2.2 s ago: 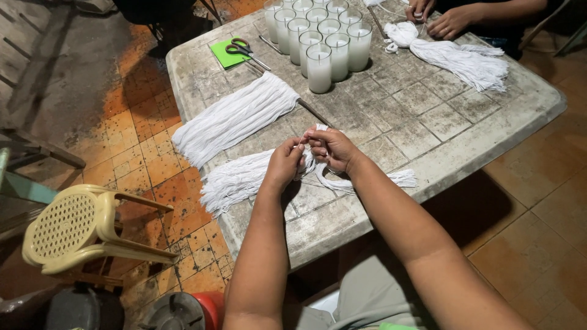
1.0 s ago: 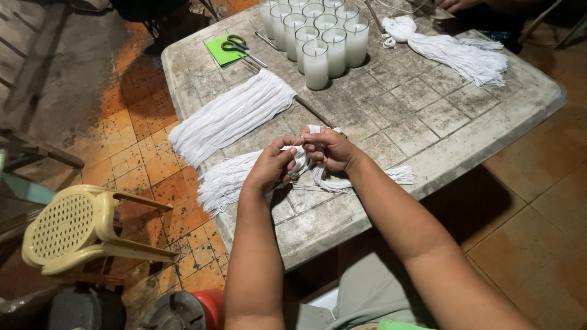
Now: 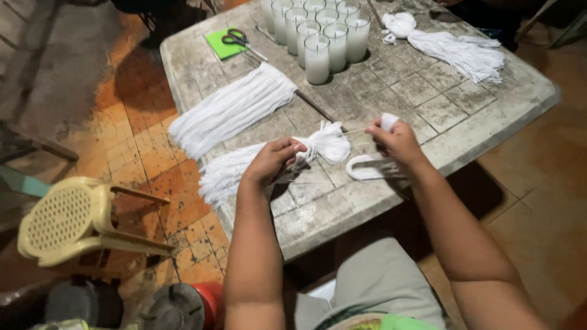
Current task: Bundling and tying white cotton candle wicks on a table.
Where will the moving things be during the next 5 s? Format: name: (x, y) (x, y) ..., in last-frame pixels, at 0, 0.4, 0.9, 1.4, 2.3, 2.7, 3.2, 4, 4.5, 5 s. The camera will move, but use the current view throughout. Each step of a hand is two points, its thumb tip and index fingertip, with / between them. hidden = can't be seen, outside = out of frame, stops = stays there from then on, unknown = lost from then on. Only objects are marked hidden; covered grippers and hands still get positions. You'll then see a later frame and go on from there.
small bunch of white cotton wicks: (369, 163) (379, 171) (384, 172) (384, 171) (381, 172) (387, 174) (382, 151) (376, 169) (390, 170) (374, 166)
left hand: (300, 146)/(302, 148) (292, 179)/(290, 182) (250, 206)/(251, 207) (268, 218)/(266, 216) (258, 205)/(255, 208) (255, 204)/(249, 202) (265, 183)/(265, 180) (315, 170)/(317, 163) (239, 196)/(235, 191) (326, 162)/(329, 148)
right hand: (367, 128)/(370, 132) (385, 142)/(387, 143) (390, 137)/(398, 138) (401, 133)/(404, 136) (390, 139)/(395, 141) (425, 136)/(419, 138) (363, 156)/(365, 153) (333, 155)/(335, 155) (360, 133)/(363, 134) (323, 159)/(326, 157)

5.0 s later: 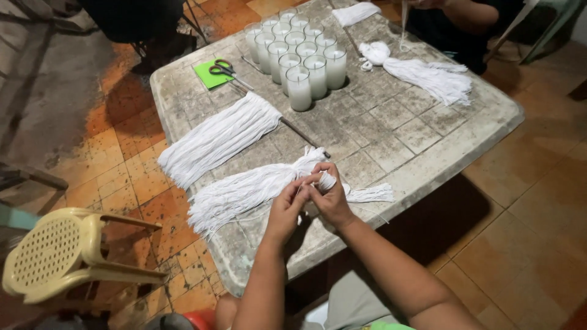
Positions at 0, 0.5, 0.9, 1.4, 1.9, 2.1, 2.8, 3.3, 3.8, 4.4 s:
small bunch of white cotton wicks: (350, 192) (341, 196) (340, 197) (343, 199) (334, 196) (334, 197) (315, 196) (333, 196) (382, 195) (347, 174)
left hand: (305, 190)/(307, 176) (301, 193)/(300, 189) (295, 194)/(294, 187) (297, 193)/(296, 190) (293, 193)/(290, 189) (291, 193)/(290, 192) (297, 193)/(294, 189) (301, 198)/(300, 191) (289, 191)/(289, 182) (296, 196)/(293, 177)
right hand: (303, 187)/(306, 185) (299, 190)/(304, 187) (301, 193)/(301, 194) (300, 194)/(300, 194) (298, 187)/(297, 188) (294, 190)/(294, 188) (309, 180)/(308, 187) (344, 190)/(331, 176) (331, 181)/(332, 176) (331, 172)/(332, 174)

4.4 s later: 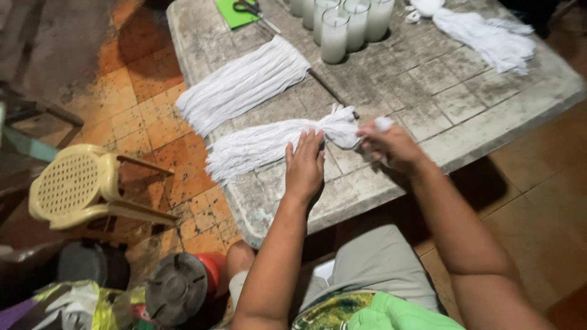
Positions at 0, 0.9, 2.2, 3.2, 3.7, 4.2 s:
small bunch of white cotton wicks: (382, 136) (367, 179) (407, 169) (437, 161) (344, 189) (349, 200)
left hand: (324, 153)/(323, 133) (333, 175)/(336, 172) (254, 194)/(253, 199) (264, 200)/(259, 192) (325, 191)/(326, 175) (327, 193)/(325, 189)
right hand: (365, 132)/(365, 134) (347, 162)/(345, 163) (394, 130)/(398, 135) (434, 126)/(440, 124) (318, 189)/(324, 182) (334, 183)/(329, 187)

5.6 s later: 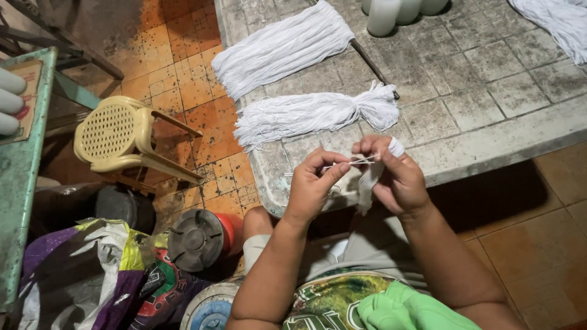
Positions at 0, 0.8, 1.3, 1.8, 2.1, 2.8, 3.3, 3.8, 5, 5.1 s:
small bunch of white cotton wicks: (374, 172) (477, 133) (445, 148) (447, 149) (449, 147) (574, 143) (441, 148) (443, 160) (437, 164) (439, 164)
left hand: (349, 163)/(347, 158) (339, 233)/(354, 237) unknown
right hand: (381, 150)/(376, 163) (469, 101)/(478, 92) (386, 122)/(389, 113) (385, 119)/(387, 114) (391, 113)/(388, 115) outside (428, 120)/(428, 122) (439, 113)/(447, 117) (422, 125)/(424, 127) (425, 122)/(427, 126)

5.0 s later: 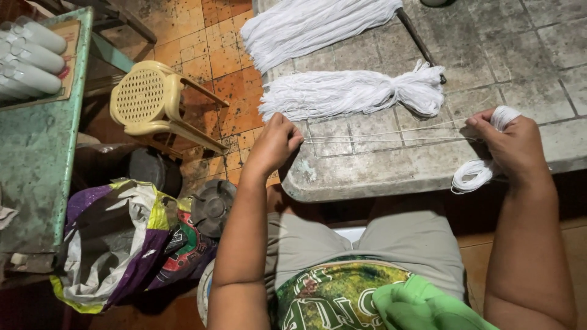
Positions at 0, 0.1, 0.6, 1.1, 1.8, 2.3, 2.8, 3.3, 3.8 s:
small bunch of white cotton wicks: (481, 165) (482, 166) (510, 164) (473, 174) (408, 168) (429, 161) (435, 161) (434, 180) (525, 134)
left hand: (303, 136)/(295, 143) (303, 135)/(296, 141) (306, 139)/(295, 133) (394, 156)/(395, 136) (390, 156)/(391, 150) (392, 158)/(392, 153) (391, 156)/(389, 151) (399, 162)/(402, 156) (402, 96)/(404, 90)
right hand: (470, 119)/(471, 122) (474, 116)/(475, 121) (537, 112)/(545, 112) (394, 145)/(393, 143) (386, 155)/(379, 155) (402, 152)/(401, 151) (397, 154)/(401, 152) (523, 146)/(491, 121) (483, 88)/(490, 83)

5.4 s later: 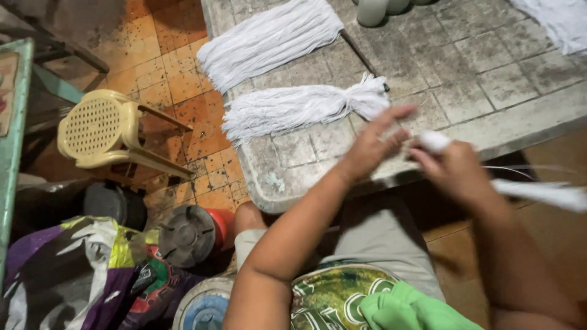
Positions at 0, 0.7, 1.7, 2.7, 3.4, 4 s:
small bunch of white cotton wicks: (500, 183) (430, 155) (427, 152) (389, 157) (353, 183) (369, 156)
left hand: (401, 129)/(408, 107) (251, 146)/(252, 145) (262, 147)/(261, 147) (320, 146)/(334, 135) (352, 170)/(351, 160) (334, 159)/(333, 154)
right hand: (422, 153)/(423, 152) (432, 108)/(435, 113) (413, 112)/(413, 114) (350, 159)/(361, 134) (347, 164)/(338, 166) (342, 152)/(343, 152)

